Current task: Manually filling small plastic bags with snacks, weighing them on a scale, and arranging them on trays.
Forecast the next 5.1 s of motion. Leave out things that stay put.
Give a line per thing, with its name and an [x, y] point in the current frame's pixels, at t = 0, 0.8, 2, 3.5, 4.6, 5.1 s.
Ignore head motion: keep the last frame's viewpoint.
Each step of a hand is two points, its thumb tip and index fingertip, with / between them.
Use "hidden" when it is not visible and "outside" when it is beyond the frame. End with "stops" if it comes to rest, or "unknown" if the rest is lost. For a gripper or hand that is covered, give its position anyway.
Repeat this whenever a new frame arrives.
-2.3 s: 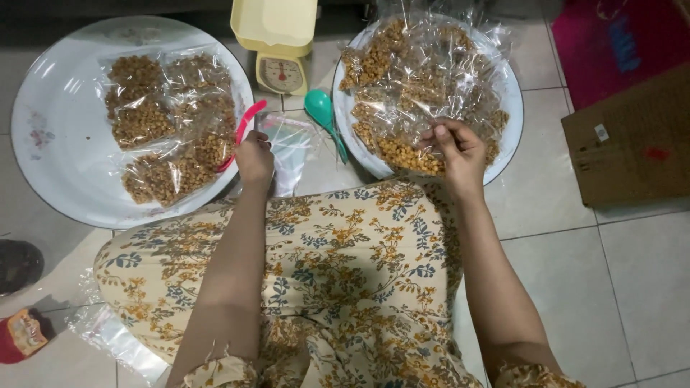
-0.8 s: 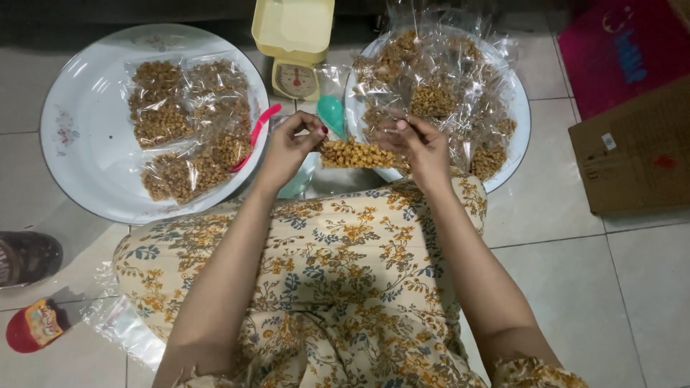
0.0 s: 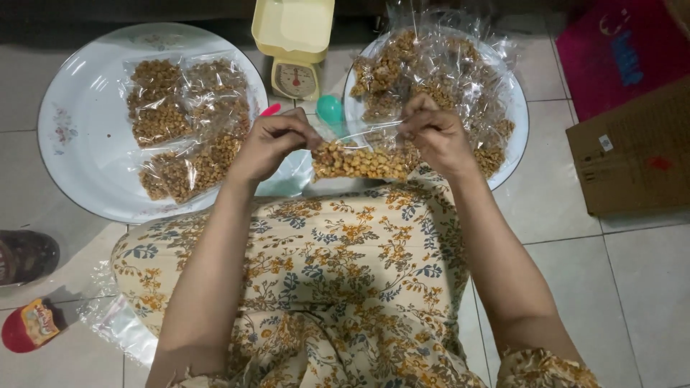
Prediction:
clear bag of golden snacks: [364, 158] [362, 152] [348, 130] [355, 131] [333, 120] [336, 129]
left hand: [314, 138]/[318, 136] [318, 120]/[317, 132] [320, 147]/[306, 109] [315, 143]/[286, 86] [306, 144]/[306, 129] [320, 151]/[312, 136]
right hand: [406, 130]/[403, 128] [407, 124]/[387, 146] [382, 144]/[389, 113] [396, 133]/[401, 117] [379, 114]/[386, 92] [365, 114]/[365, 107]

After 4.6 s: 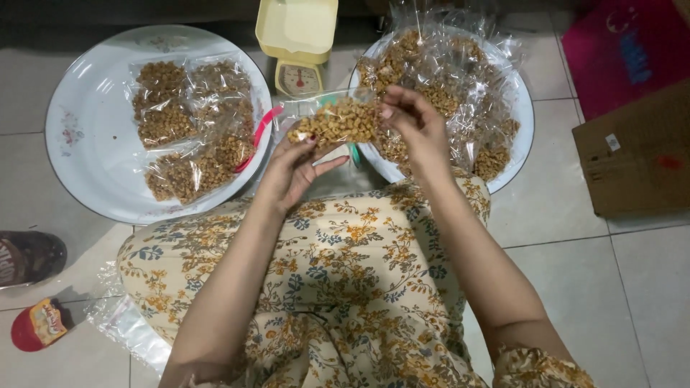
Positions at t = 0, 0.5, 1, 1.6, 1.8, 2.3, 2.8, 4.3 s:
clear bag of golden snacks: [337, 121] [341, 130] [285, 128] [185, 154] [164, 149] [160, 140] [164, 139] [170, 136]
left hand: [310, 145]/[310, 130] [324, 151]/[316, 136] [275, 147]/[268, 133] [159, 173]/[150, 161] [137, 167]/[127, 157] [135, 159]/[129, 147] [139, 165]/[131, 148] [416, 117]/[414, 103]
right hand: [383, 115]/[390, 92] [369, 115]/[369, 108] [305, 131]/[314, 103] [212, 141]/[216, 132] [188, 139]/[193, 131] [188, 126]/[190, 91] [186, 138]/[175, 125] [447, 96]/[461, 87]

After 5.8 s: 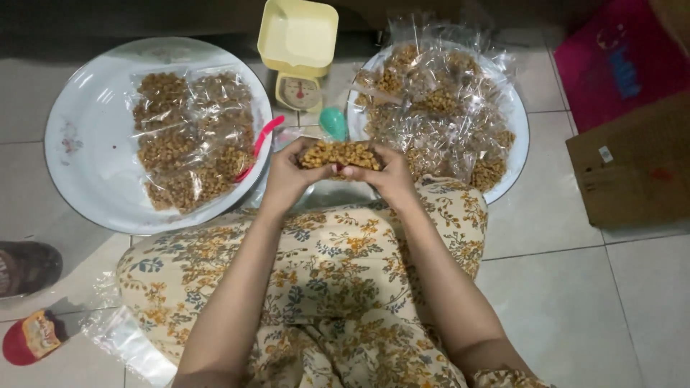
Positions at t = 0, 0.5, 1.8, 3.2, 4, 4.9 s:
clear bag of golden snacks: [341, 154] [346, 160] [357, 156] [351, 148] [359, 136] [362, 147]
thin clear adhesive backing strip: hidden [341, 93] [367, 107] hidden hidden hidden
left hand: [336, 174]/[324, 146] [315, 142]/[327, 136] [359, 127]/[356, 93] [375, 85]/[367, 88] [377, 74]/[369, 76] [360, 95]/[369, 72]
right hand: [352, 176]/[362, 150] [382, 133]/[373, 130] [383, 130]/[377, 126] [376, 142]/[375, 134] [379, 146]/[379, 140] [384, 151]/[382, 141]

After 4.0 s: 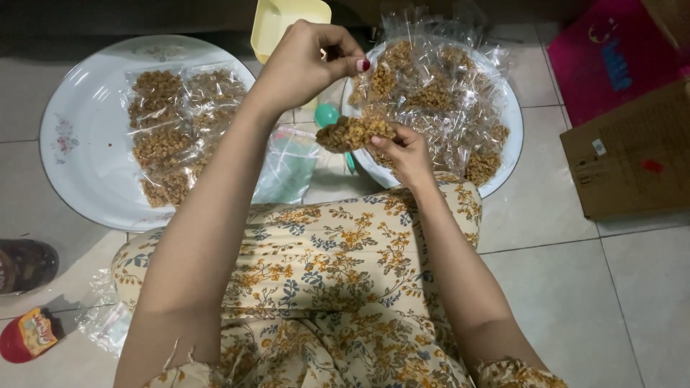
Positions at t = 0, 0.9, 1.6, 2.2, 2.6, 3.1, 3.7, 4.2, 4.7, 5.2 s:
clear bag of golden snacks: [354, 129] [357, 140] [345, 147] [347, 149] [346, 149] [347, 149] [352, 153] stops
left hand: [369, 65]/[361, 67] [353, 87]/[361, 63] [345, 78]/[348, 51] [353, 85]/[349, 70] [355, 80]/[361, 72] [361, 84]/[360, 83] [354, 81]/[358, 81] [359, 111]/[363, 90] [351, 92]/[346, 93] [358, 112]/[355, 82]

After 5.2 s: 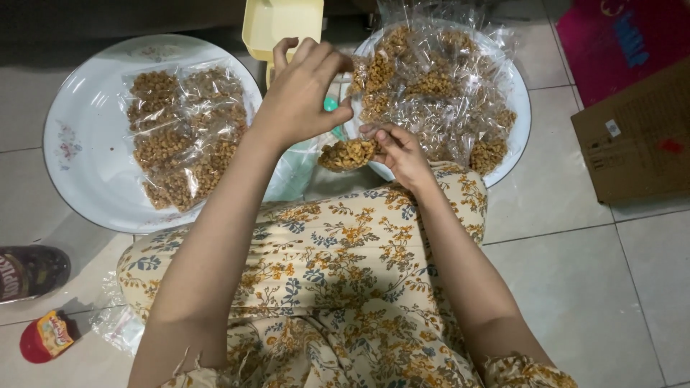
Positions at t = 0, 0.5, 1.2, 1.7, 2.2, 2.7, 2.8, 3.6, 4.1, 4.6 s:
clear bag of golden snacks: [349, 151] [348, 151] [349, 151] [348, 152] [349, 156] [351, 156] [352, 156] [355, 151] [361, 145] [366, 143]
thin clear adhesive backing strip: hidden hidden hidden hidden hidden hidden hidden [349, 77] [295, 71] [264, 89]
left hand: [351, 105]/[347, 73] [350, 87]/[350, 84] [358, 88]/[359, 78] [359, 98]/[360, 95] [362, 113]/[361, 97] [365, 110]/[361, 108] [363, 108]/[364, 107] [335, 76]/[340, 73] [269, 45]/[269, 44] [208, 69]/[209, 68]
right hand: [379, 137]/[369, 132] [377, 138]/[367, 133] [377, 135]/[367, 132] [379, 137]/[368, 134] [379, 141]/[368, 138] [380, 142]/[373, 139] [380, 142]/[372, 137] [387, 142]/[378, 139] [396, 134]/[386, 134] [400, 135]/[392, 135]

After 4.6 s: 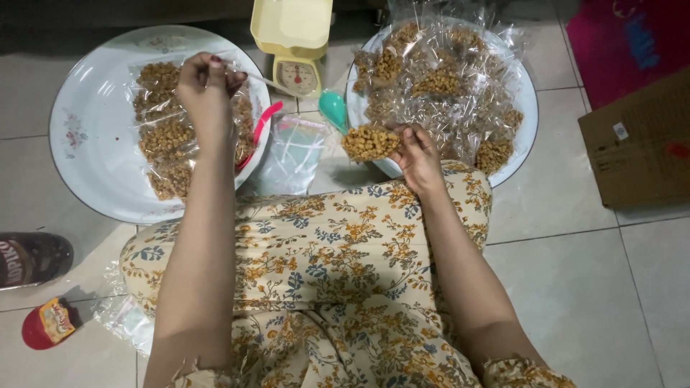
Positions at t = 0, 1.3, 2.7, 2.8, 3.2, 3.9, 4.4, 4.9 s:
clear bag of golden snacks: [372, 140] [375, 139] [340, 121] [337, 121] [327, 126] [323, 131] stops
thin clear adhesive backing strip: [272, 83] [291, 121] hidden hidden hidden hidden hidden hidden
left hand: [217, 61]/[218, 60] [285, 157]/[290, 132] [345, 133]/[334, 97] [339, 132]/[330, 97] [319, 117]/[316, 103] [284, 105]/[288, 100] [283, 110]/[287, 103] [282, 112]/[283, 97]
right hand: [407, 132]/[399, 132] [410, 127]/[404, 127] [379, 117]/[375, 108] [372, 117]/[370, 104] [371, 102]/[371, 96] [364, 98]/[366, 83] [369, 94]/[368, 84] [368, 95]/[369, 80]

